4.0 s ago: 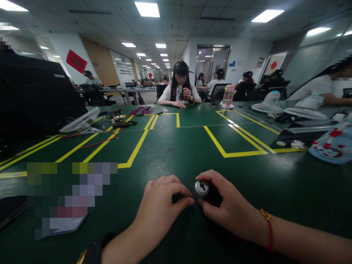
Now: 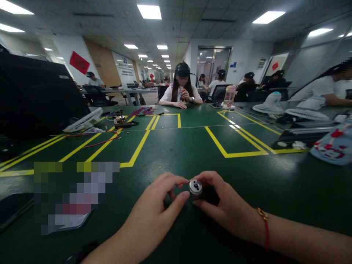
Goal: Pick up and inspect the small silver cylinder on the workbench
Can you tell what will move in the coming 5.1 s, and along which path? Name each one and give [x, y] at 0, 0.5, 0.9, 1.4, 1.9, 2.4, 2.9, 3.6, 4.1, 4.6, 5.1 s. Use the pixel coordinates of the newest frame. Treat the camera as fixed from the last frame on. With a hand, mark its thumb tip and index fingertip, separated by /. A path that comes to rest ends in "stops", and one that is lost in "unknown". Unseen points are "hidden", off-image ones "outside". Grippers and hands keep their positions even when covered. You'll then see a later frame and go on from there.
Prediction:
small silver cylinder (miniature can): [195, 189] [201, 190] [203, 191] [206, 188] [289, 166] [290, 167] [290, 167] [290, 167] [259, 163] [194, 190] [205, 189]
tiny metal pull tab: [195, 184] [192, 178] [195, 198] [194, 193] [192, 198] hidden hidden hidden hidden [194, 185] [192, 189]
left hand: [186, 192]/[191, 187] [189, 179]/[192, 184] [190, 197]/[194, 198] [189, 194]/[194, 192] [148, 193]/[154, 190] [152, 193]/[157, 190] [153, 193]/[159, 193] [153, 195]/[159, 197] [154, 195]/[161, 200] [169, 192]/[175, 188] [189, 189]/[191, 190]
right hand: [199, 203]/[196, 182] [203, 202]/[198, 182] [206, 202]/[200, 184] [207, 198]/[204, 179] [279, 166]/[288, 156] [192, 200]/[189, 199] [292, 153]/[295, 154] [294, 155]/[300, 161] [258, 171]/[259, 156] [196, 209]/[195, 173] [206, 203]/[200, 181]

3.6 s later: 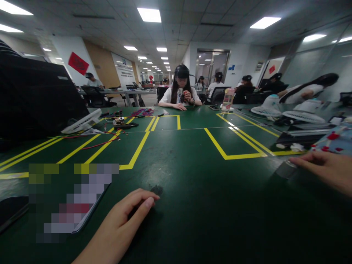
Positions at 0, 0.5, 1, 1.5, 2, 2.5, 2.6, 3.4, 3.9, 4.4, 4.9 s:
small silver cylinder (miniature can): [287, 169] [258, 165] [195, 192] [206, 192] [203, 192] [207, 189] [225, 180] [284, 171] stops
tiny metal pull tab: hidden hidden [195, 187] [193, 192] [197, 202] [194, 199] [194, 199] hidden hidden hidden hidden
left hand: [154, 198]/[160, 200] [155, 198]/[162, 203] [170, 195]/[176, 191] [190, 192]/[191, 192] [192, 202]/[194, 200] [188, 199]/[191, 186] [174, 196]/[177, 185] [145, 202]/[148, 199] [147, 204]/[151, 202] stops
right hand: [292, 157]/[298, 163] [257, 173]/[258, 158] [197, 212]/[195, 175] [206, 206]/[200, 183] [203, 206]/[199, 186] [211, 200]/[205, 180] [227, 188]/[224, 170] [197, 202]/[193, 198] [287, 158]/[287, 159] [292, 159]/[293, 162] [283, 171]/[291, 166]

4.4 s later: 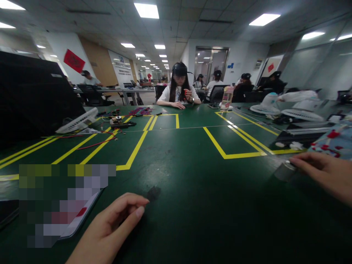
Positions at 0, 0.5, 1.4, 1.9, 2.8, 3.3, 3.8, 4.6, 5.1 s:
small silver cylinder (miniature can): [285, 171] [284, 170] [197, 197] [198, 197] [252, 165] [282, 165] stops
tiny metal pull tab: hidden hidden [197, 192] [197, 191] [189, 202] [189, 202] [250, 153] hidden hidden
left hand: [143, 208]/[146, 205] [143, 207]/[147, 205] [181, 199]/[190, 193] [194, 191]/[201, 192] [158, 198]/[167, 194] [151, 203]/[157, 202] [150, 205]/[157, 208] [150, 207]/[157, 210] [149, 208]/[155, 210]
right hand: [292, 157]/[293, 161] [283, 170]/[291, 165] [200, 213]/[197, 185] [197, 216]/[194, 188] [249, 170]/[252, 156] [236, 185]/[234, 164] [256, 159]/[254, 156] [291, 159]/[290, 161] [292, 162]/[289, 158]

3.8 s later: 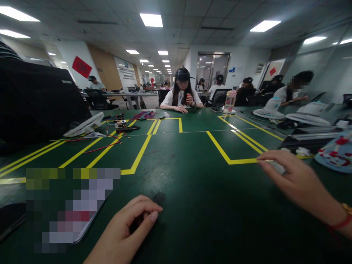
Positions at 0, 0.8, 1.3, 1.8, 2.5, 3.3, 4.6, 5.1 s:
small silver cylinder (miniature can): [282, 171] [282, 171] [282, 171] [212, 201] [204, 200] [266, 175] [298, 175] [298, 175]
tiny metal pull tab: [257, 160] hidden hidden hidden [203, 192] [197, 209] hidden hidden
left hand: [157, 211]/[163, 214] [157, 213]/[163, 216] [156, 214]/[161, 217] [157, 213]/[162, 217] [198, 192]/[204, 195] [163, 207]/[171, 208] [162, 207]/[167, 219] [162, 207]/[167, 220]
right hand: [263, 166]/[261, 162] [300, 167]/[299, 168] [301, 169]/[298, 165] [220, 210]/[214, 191] [206, 216]/[202, 191] [263, 181]/[268, 167] unknown

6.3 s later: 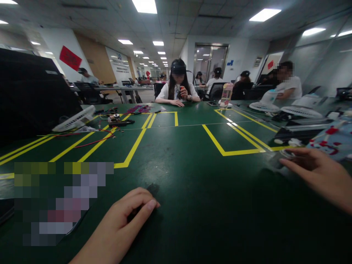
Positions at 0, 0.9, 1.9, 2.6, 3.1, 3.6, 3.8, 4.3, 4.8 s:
small silver cylinder (miniature can): [280, 159] [194, 191] [229, 169] [289, 163] [289, 163] [289, 163] [289, 163] [262, 162] [193, 195]
tiny metal pull tab: hidden [193, 183] [190, 200] [190, 200] hidden hidden hidden hidden [193, 189]
left hand: [155, 201]/[160, 212] [190, 184]/[197, 188] [164, 195]/[171, 193] [149, 201]/[152, 207] [147, 205]/[151, 212] [149, 204]/[152, 211] [149, 204]/[152, 211] [151, 204]/[155, 211] [155, 203]/[162, 200]
right hand: [281, 163]/[285, 155] [194, 208]/[191, 178] [230, 179]/[228, 160] [209, 201]/[202, 183] [279, 152]/[281, 149] [295, 151]/[302, 153] [297, 152]/[304, 157] [264, 170]/[266, 155] [200, 210]/[193, 182]

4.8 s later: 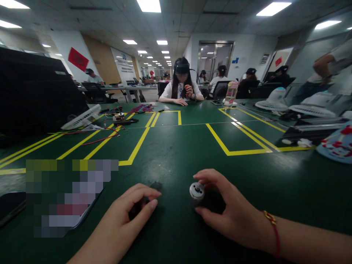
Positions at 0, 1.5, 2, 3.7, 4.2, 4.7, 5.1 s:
small silver cylinder (miniature can): [196, 194] [227, 179] [297, 166] [297, 166] [292, 159] [194, 191] [196, 190]
tiny metal pull tab: [196, 188] [192, 199] [192, 199] hidden hidden hidden [195, 184]
left hand: [158, 200]/[164, 198] [175, 198]/[183, 192] [150, 194]/[154, 189] [147, 192]/[151, 181] [147, 192]/[152, 181] [151, 193]/[155, 179] [195, 184]/[200, 180]
right hand: [203, 209]/[197, 181] [226, 187]/[223, 169] [279, 167]/[294, 148] unknown

